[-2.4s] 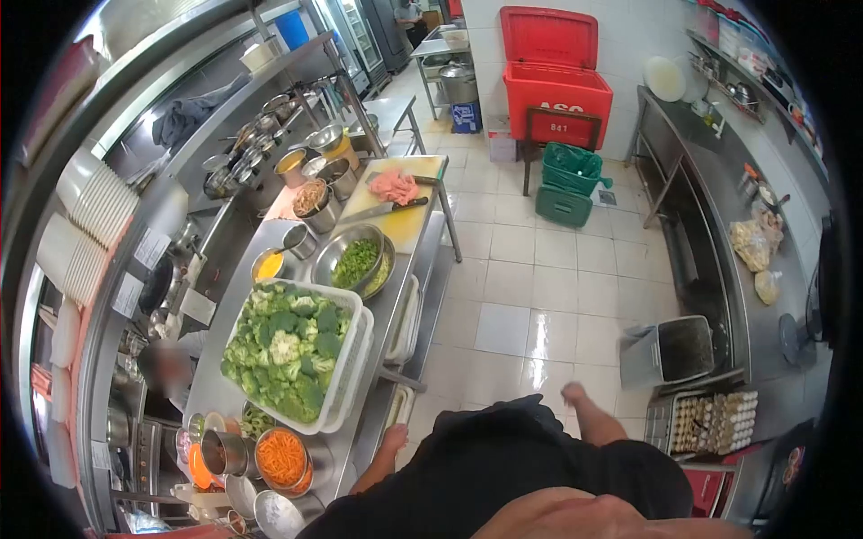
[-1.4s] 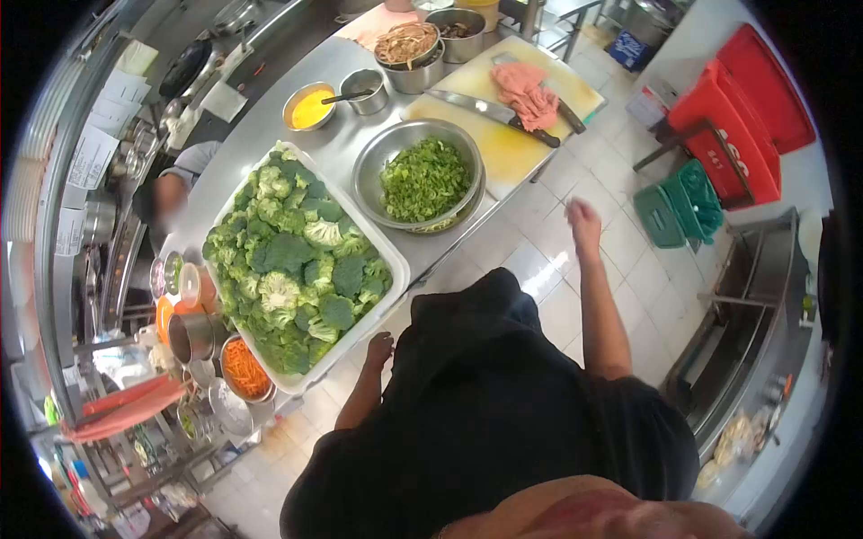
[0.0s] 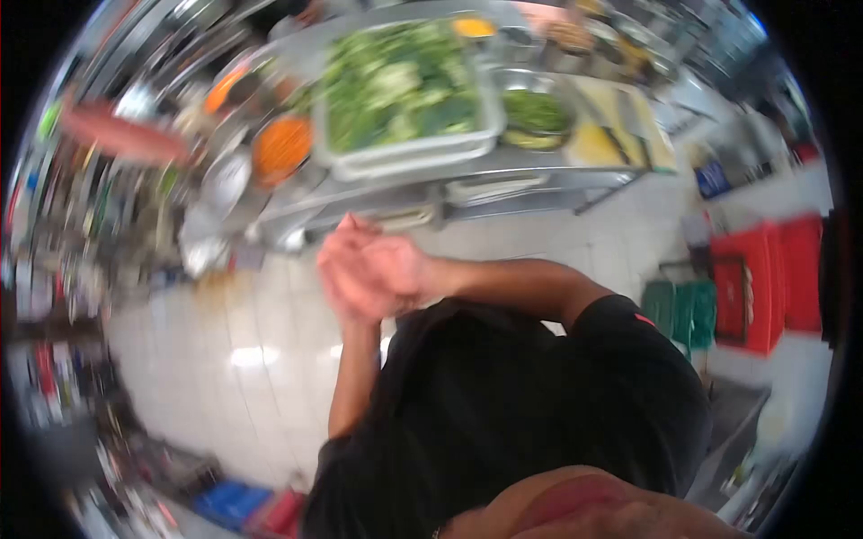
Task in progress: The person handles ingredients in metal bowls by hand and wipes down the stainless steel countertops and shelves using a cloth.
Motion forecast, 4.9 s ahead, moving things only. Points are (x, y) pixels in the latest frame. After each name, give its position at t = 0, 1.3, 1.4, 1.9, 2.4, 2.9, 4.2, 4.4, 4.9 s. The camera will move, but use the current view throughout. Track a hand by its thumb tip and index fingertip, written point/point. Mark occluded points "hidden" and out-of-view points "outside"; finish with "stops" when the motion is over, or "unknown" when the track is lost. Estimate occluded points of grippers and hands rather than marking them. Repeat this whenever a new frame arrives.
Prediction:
pink cleaning cloth: (367, 267) (157, 372) (157, 371) (146, 274) (68, 208) (92, 189) (83, 199) (76, 209) (82, 203)
left hand: (334, 252)/(350, 225) (201, 323)/(203, 327) (198, 317)/(197, 318) (178, 308)/(181, 305) (173, 339)/(176, 341) (171, 338)/(174, 338) (138, 315)/(141, 314) stops
right hand: (372, 244)/(343, 235) (163, 371)/(163, 379) (158, 374)/(160, 379) (141, 270)/(144, 276) (60, 198)/(65, 200) (87, 196)/(87, 193) (78, 202)/(79, 199) (72, 213)/(72, 211) (79, 206)/(79, 201)

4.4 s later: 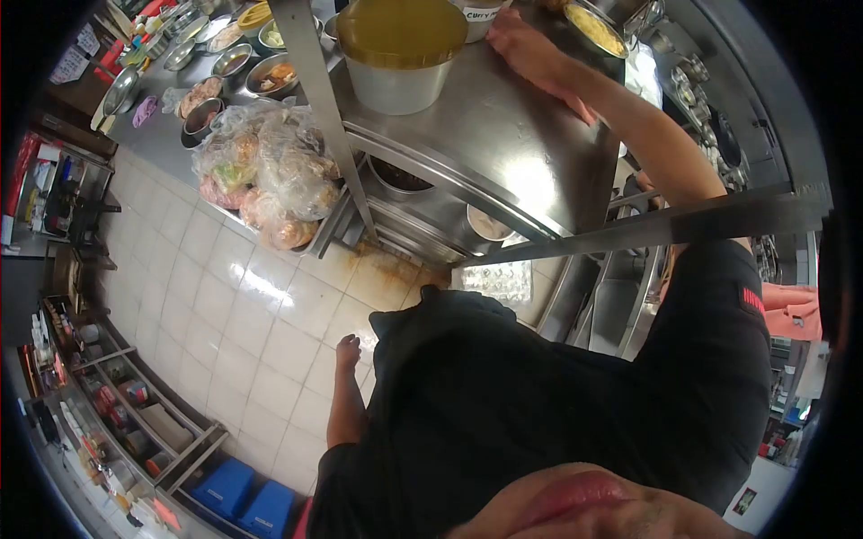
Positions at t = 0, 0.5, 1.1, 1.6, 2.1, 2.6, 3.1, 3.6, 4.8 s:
pink cleaning cloth: (569, 97) (562, 93) (499, 141) (538, 150) (545, 168) (569, 101) (555, 115) (552, 95) (559, 92)
white plastic tub with yellow lid: (401, 51) (401, 51) (401, 51) (401, 51) (420, 52) stops
left hand: (356, 338)/(354, 335) (352, 341)/(349, 336) (356, 352)/(354, 346) (354, 349)/(353, 345) (340, 348)/(337, 343) (350, 384)/(353, 381) (335, 351)/(334, 346) (352, 372)/(349, 366) (347, 362)/(343, 358)
right hand: (490, 35)/(480, 26) (517, 58)/(509, 42) (518, 153)/(491, 147) (552, 173)/(524, 144) (456, 62)/(472, 6) (566, 39)/(548, 28) (521, 57)/(505, 33) (522, 36)/(502, 28) (534, 35)/(522, 27)

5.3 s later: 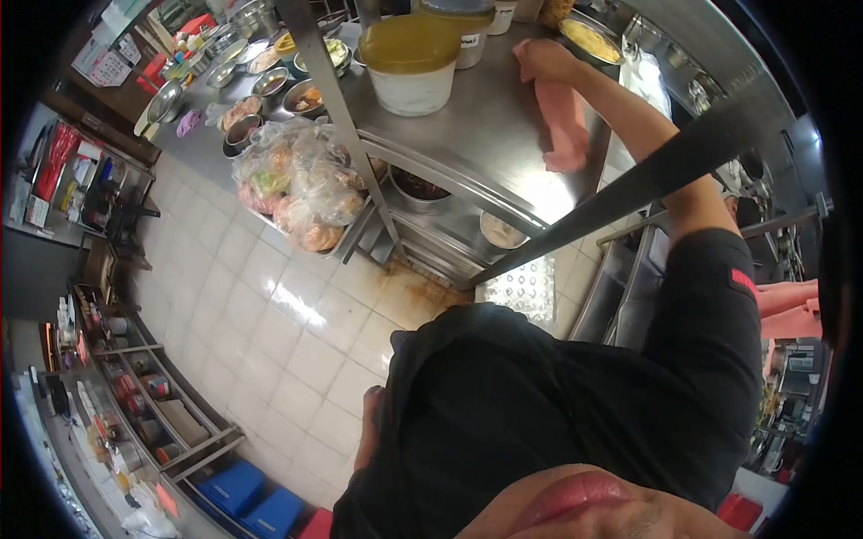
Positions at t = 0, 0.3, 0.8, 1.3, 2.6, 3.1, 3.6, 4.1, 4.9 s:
pink cleaning cloth: (562, 119) (559, 117) (558, 117) (572, 120) (574, 119) (563, 107) (532, 153) (523, 185) (538, 176)
left hand: (385, 383)/(384, 378) (355, 364)/(353, 360) (380, 384)/(379, 380) (366, 369)/(365, 364) (376, 376)/(373, 371) (381, 376)/(377, 371) (376, 378)/(374, 374) (370, 374)/(369, 371) (368, 381)/(366, 378)
right hand: (524, 64)/(526, 60) (501, 58)/(493, 53) (503, 49)/(496, 50) (528, 58)/(525, 57) (511, 73)/(493, 60) (557, 69)/(558, 68) (563, 133)/(544, 122) (548, 184)/(535, 162) (556, 182)/(555, 168)

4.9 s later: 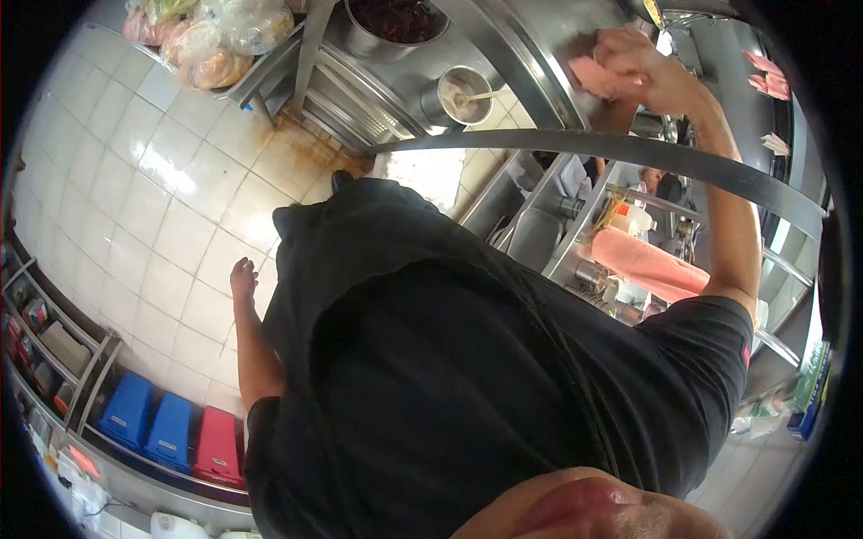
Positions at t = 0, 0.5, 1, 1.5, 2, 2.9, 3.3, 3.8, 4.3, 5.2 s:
pink cleaning cloth: (603, 78) (616, 63) (560, 108) (547, 86) (553, 97) (541, 51) (532, 44) (546, 70) (603, 66) (599, 72)
left hand: (251, 262)/(248, 258) (256, 252)/(254, 248) (253, 256)/(250, 252) (265, 261)/(262, 257) (260, 257)/(257, 253) (267, 263)/(262, 258) (257, 259)/(252, 253) (261, 254)/(257, 250) (260, 257)/(256, 253) (237, 202)/(234, 193)
right hand: (610, 94)/(614, 81) (588, 110)/(601, 107) (567, 97)/(584, 96) (570, 86)/(578, 85) (575, 85)/(592, 82) (525, 40)/(573, 39) (532, 28)/(564, 34) (555, 57)/(580, 50) (605, 40)/(594, 12) (606, 63)/(596, 33)

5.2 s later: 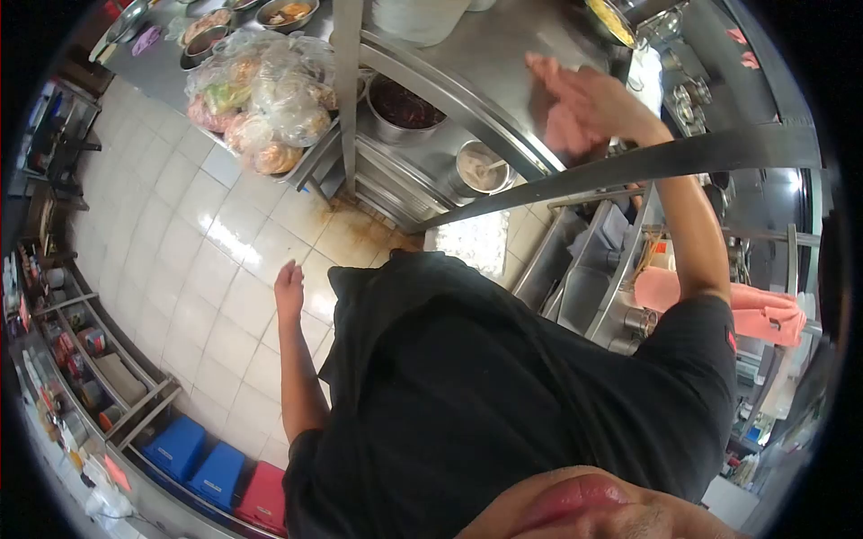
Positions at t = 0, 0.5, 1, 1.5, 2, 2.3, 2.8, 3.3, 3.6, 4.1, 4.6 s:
pink cleaning cloth: (566, 115) (559, 105) (575, 107) (575, 122) (558, 79) (476, 60) (459, 57) (474, 65) (493, 84) (521, 127) (566, 120)
white plastic tub with yellow lid: (418, 18) (418, 18) outside (556, 20) (582, 26) stops
left hand: (298, 268)/(295, 262) (368, 88)/(350, 38) (449, 24)/outside (595, 69)/(614, 47) (429, 99)/(436, 60) (330, 230)/(325, 213) (323, 334)/(318, 330) (316, 322)/(310, 317) (304, 310)/(299, 305) (311, 320)/(306, 315) (310, 302)/(306, 297)
right hand: (569, 104)/(554, 80) (581, 106)/(561, 78) (595, 104)/(575, 81) (592, 113)/(576, 99) (552, 32)/(542, 8) (411, 19)/(400, 13) (395, 38)/(387, 39) (363, 24)/(383, 17) (403, 45)/(431, 44) (493, 103)/(497, 87) (562, 155)/(570, 147)

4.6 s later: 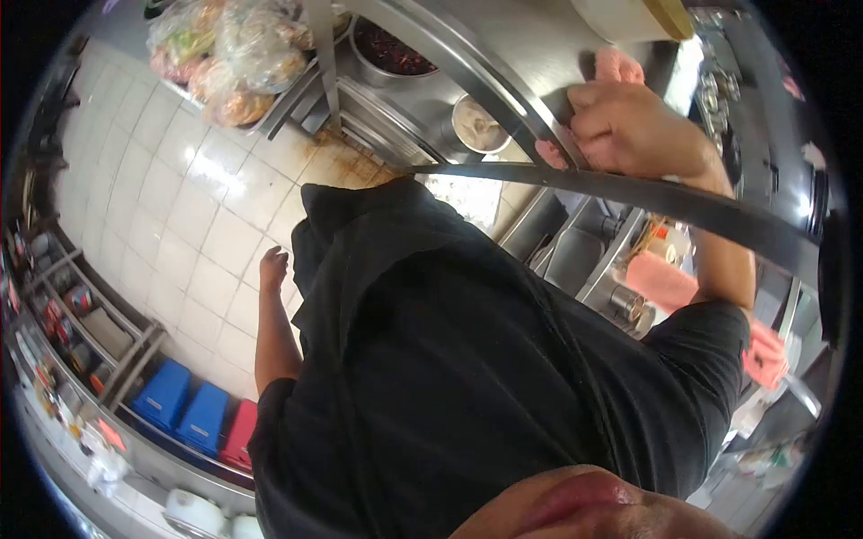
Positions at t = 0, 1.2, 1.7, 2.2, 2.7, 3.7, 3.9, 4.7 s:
pink cleaning cloth: (603, 108) (597, 235) (642, 68) (595, 136) (512, 202) (594, 270) (476, 236) (425, 99)
left hand: (286, 254)/(282, 247) (226, 173)/(229, 163) (246, 213)/(249, 203) (243, 215)/(245, 209) (234, 216)/(237, 207) (229, 221)/(233, 215) (235, 204)/(238, 199) (235, 208)/(238, 201)
right hand: (588, 149)/(600, 141) (708, 278)/(707, 257) (630, 48)/(629, 48) (622, 156)/(623, 152) (592, 221)/(584, 208) (615, 270)/(591, 249) (528, 226)/(512, 218) (408, 98)/(410, 120)

